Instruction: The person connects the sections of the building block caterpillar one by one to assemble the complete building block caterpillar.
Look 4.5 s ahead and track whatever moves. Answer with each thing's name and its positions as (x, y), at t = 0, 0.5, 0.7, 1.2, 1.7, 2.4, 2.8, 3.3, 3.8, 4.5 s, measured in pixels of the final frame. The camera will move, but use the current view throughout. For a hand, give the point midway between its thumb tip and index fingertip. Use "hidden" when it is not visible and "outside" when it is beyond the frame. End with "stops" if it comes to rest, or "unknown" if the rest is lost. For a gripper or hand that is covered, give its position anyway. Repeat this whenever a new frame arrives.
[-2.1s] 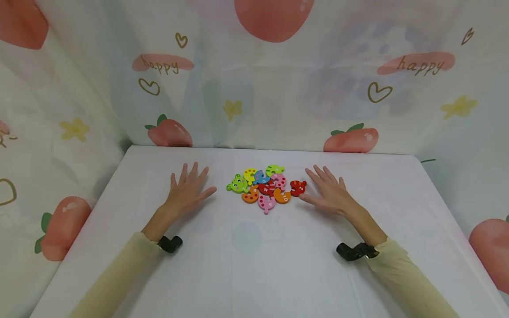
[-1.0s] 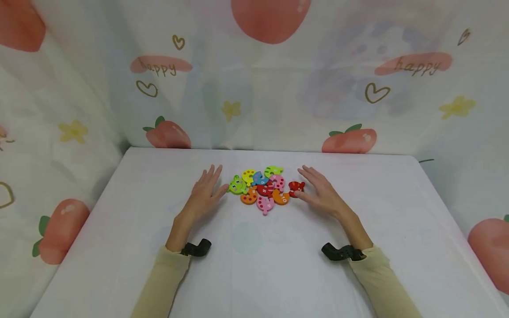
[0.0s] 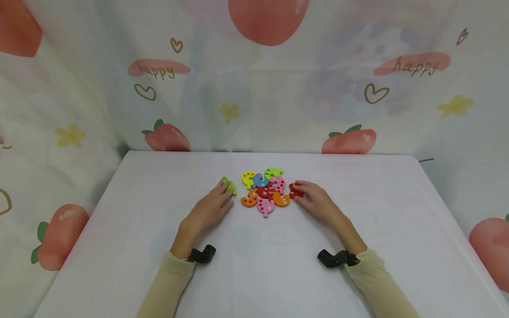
green caterpillar head block: (228, 186) (224, 188) (224, 188) (222, 187) (209, 183) stops
red caterpillar body block: (296, 190) (296, 190) (296, 191) (258, 187) (219, 187) stops
left hand: (243, 195) (237, 196) (235, 195) (227, 191) (217, 188) (217, 188) (217, 188) (219, 186) stops
right hand: (302, 192) (301, 195) (302, 193) (263, 190) (225, 186) stops

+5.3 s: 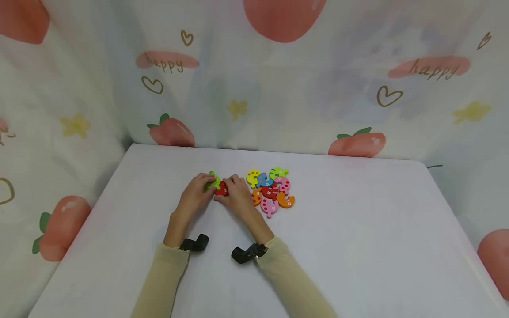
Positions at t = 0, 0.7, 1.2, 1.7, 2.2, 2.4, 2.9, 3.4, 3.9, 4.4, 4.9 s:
green caterpillar head block: (213, 180) (206, 178) (205, 181) (203, 179) stops
red caterpillar body block: (222, 188) (215, 187) (212, 189) (209, 189) stops
orange dotted caterpillar body block: (256, 198) (256, 198) (252, 200) (248, 201) (245, 198) stops
right hand: (228, 188) (255, 190) (257, 202) (251, 203) (249, 203) stops

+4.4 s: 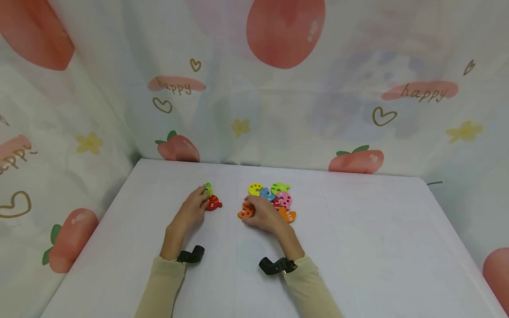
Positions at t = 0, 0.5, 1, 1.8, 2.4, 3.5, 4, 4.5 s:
orange dotted caterpillar body block: (247, 211) (246, 210) (246, 211) (220, 205) stops
right hand: (252, 212) (252, 212) (252, 213) (228, 204) (228, 204) (249, 189) (274, 184) (287, 183)

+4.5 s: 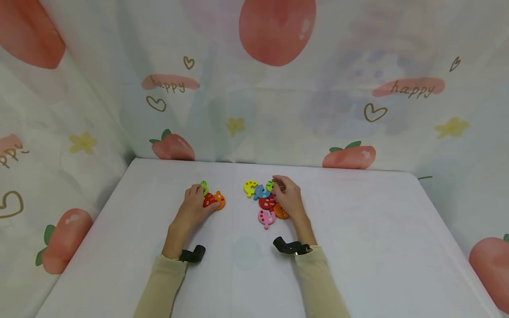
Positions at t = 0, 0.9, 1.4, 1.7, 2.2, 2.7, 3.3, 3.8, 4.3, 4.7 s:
pink dotted caterpillar body block: (266, 217) (266, 217) (266, 215) (265, 216) (265, 216) (262, 218) (258, 220) (253, 214) stops
right hand: (282, 180) (286, 188) (266, 210) (265, 215) (266, 215) (264, 218) (260, 221) (259, 217) (257, 221) (256, 222)

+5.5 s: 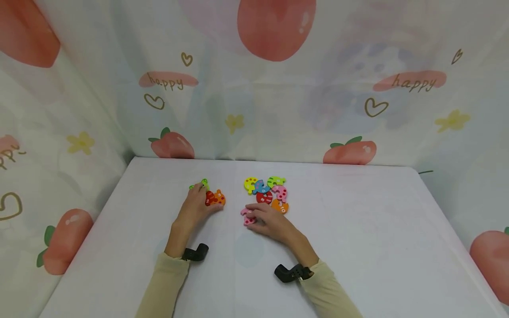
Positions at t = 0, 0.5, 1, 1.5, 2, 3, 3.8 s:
pink dotted caterpillar body block: (249, 216) (248, 217) (249, 212) (253, 205) (254, 203) (253, 203) (232, 191)
right hand: (256, 222) (256, 224) (257, 215) (259, 206) (261, 203) (260, 201) (239, 191)

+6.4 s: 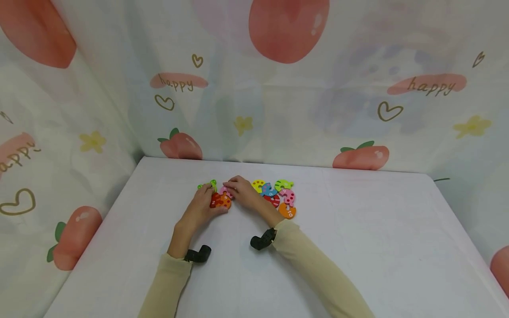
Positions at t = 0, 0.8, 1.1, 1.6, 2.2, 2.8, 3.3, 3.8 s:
right hand: (235, 187) (245, 185) (264, 193) (288, 190) (302, 187) (301, 188) (302, 190) (295, 191)

